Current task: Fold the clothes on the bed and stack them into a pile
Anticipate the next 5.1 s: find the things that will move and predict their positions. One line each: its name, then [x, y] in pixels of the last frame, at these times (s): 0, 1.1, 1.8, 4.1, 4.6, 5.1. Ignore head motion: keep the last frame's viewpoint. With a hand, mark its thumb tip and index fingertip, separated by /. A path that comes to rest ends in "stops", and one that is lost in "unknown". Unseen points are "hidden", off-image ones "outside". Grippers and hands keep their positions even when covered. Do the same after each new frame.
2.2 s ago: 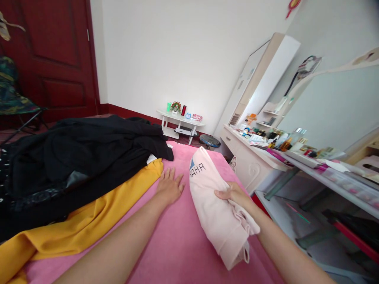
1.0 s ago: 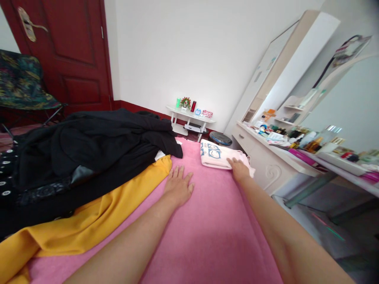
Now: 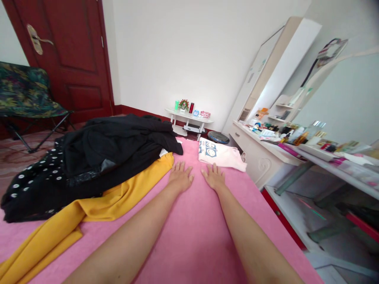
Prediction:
black long-sleeved top: [113, 150] [120, 146] [164, 189] [169, 199] [171, 198] [168, 187]
left hand: [194, 175]/[191, 167] [98, 132]/[90, 133] [212, 236]/[212, 211] [202, 226]/[207, 207] [163, 174]/[168, 171] [125, 134]/[107, 128]
right hand: [202, 170]/[209, 164] [203, 179]/[207, 173] [223, 172]/[216, 171] unknown

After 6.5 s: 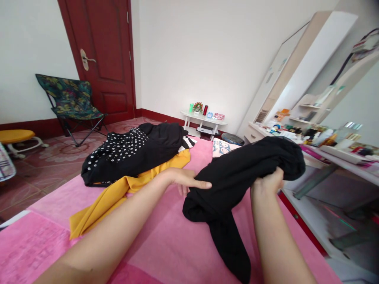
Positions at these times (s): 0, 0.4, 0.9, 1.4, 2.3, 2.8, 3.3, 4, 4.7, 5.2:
black long-sleeved top: [240, 177] [217, 162] [241, 178] [194, 183] [194, 182] [210, 200] [210, 206] [211, 214] [216, 218] [211, 207]
left hand: [212, 185]/[202, 194] [173, 130]/[174, 131] [96, 37]/[111, 53] [168, 140]/[170, 133] [159, 223]/[177, 202] [147, 195]/[161, 201] unknown
right hand: [272, 164]/[278, 162] [267, 152]/[271, 148] unknown

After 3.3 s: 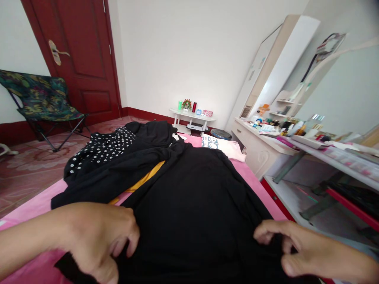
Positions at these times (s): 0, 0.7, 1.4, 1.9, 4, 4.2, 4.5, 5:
black long-sleeved top: [198, 195] [200, 202] [206, 207] [202, 197] [209, 224] [207, 219] [198, 210] [209, 213]

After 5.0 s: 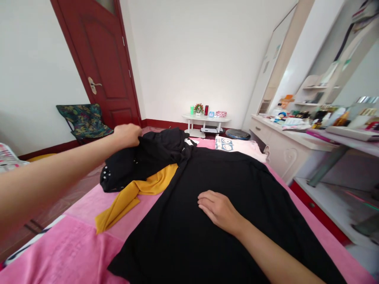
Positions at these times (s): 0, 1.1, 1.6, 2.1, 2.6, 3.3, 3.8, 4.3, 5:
black long-sleeved top: [222, 217] [214, 224] [225, 214] [240, 213] [227, 202] [226, 223] [236, 246] [233, 231] [232, 223]
right hand: [202, 206]/[197, 205] [209, 168]/[212, 162] [224, 137]/[227, 138] [246, 166]/[245, 162] [226, 155]/[227, 160] [205, 160]/[208, 155] [219, 186]/[214, 175] [225, 189]/[216, 182] unknown

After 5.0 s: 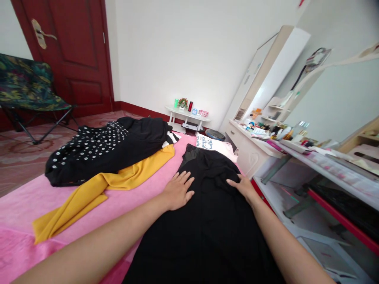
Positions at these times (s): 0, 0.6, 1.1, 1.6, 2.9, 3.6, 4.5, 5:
black long-sleeved top: [207, 217] [206, 226] [206, 221] [205, 222] [202, 210] [209, 198] [206, 207] [203, 212]
left hand: [194, 192]/[195, 179] [188, 185]/[190, 186] [187, 187]/[190, 186] [186, 187]/[190, 186] [181, 170]/[184, 165] [201, 161]/[199, 161] [193, 176]/[194, 174] [187, 199]/[188, 201]

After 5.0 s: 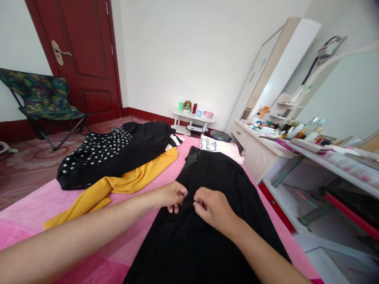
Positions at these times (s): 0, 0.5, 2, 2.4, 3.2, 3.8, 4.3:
black long-sleeved top: [204, 217] [213, 216] [209, 232] [214, 227] [205, 236] [208, 225] [191, 217]
left hand: [188, 203]/[189, 205] [207, 254]/[210, 238] [160, 234]/[171, 255] [186, 213]/[196, 202] [185, 205]/[201, 195] [200, 152]/[206, 153] [179, 151]/[180, 150]
right hand: [202, 200]/[201, 203] [242, 217]/[240, 214] [248, 221]/[238, 212] [270, 229]/[282, 239] [269, 268]/[265, 239] [260, 257]/[250, 246] [214, 209]/[211, 208]

